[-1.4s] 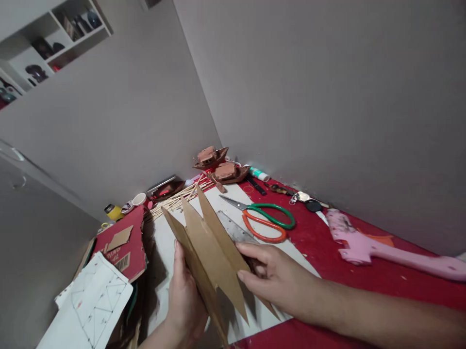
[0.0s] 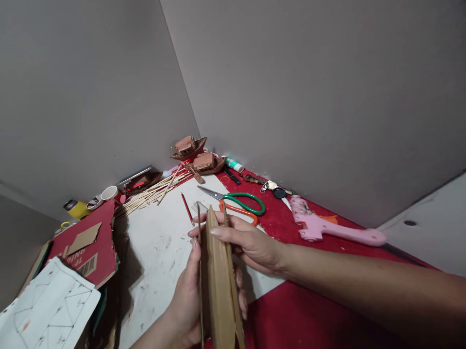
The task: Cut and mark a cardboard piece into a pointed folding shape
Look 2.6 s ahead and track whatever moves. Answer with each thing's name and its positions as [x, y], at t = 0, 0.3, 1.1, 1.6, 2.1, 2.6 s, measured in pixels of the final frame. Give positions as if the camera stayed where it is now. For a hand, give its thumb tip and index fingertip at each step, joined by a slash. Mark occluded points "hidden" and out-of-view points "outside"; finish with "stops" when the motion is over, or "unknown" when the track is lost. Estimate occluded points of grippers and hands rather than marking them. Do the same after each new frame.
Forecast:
pointed brown cardboard cutout: [220, 283] [221, 283] [223, 284] [218, 286] [213, 290] [213, 290]
left hand: [197, 235]/[240, 277] [198, 236]/[236, 277] [202, 244]/[245, 284] [216, 244]/[222, 247] [218, 246]/[219, 258] [214, 245]/[217, 245]
right hand: [209, 230]/[200, 221] [208, 233]/[208, 226] [224, 252]/[217, 241] [215, 249]/[212, 243] [212, 251]/[216, 250] [213, 255]/[208, 246]

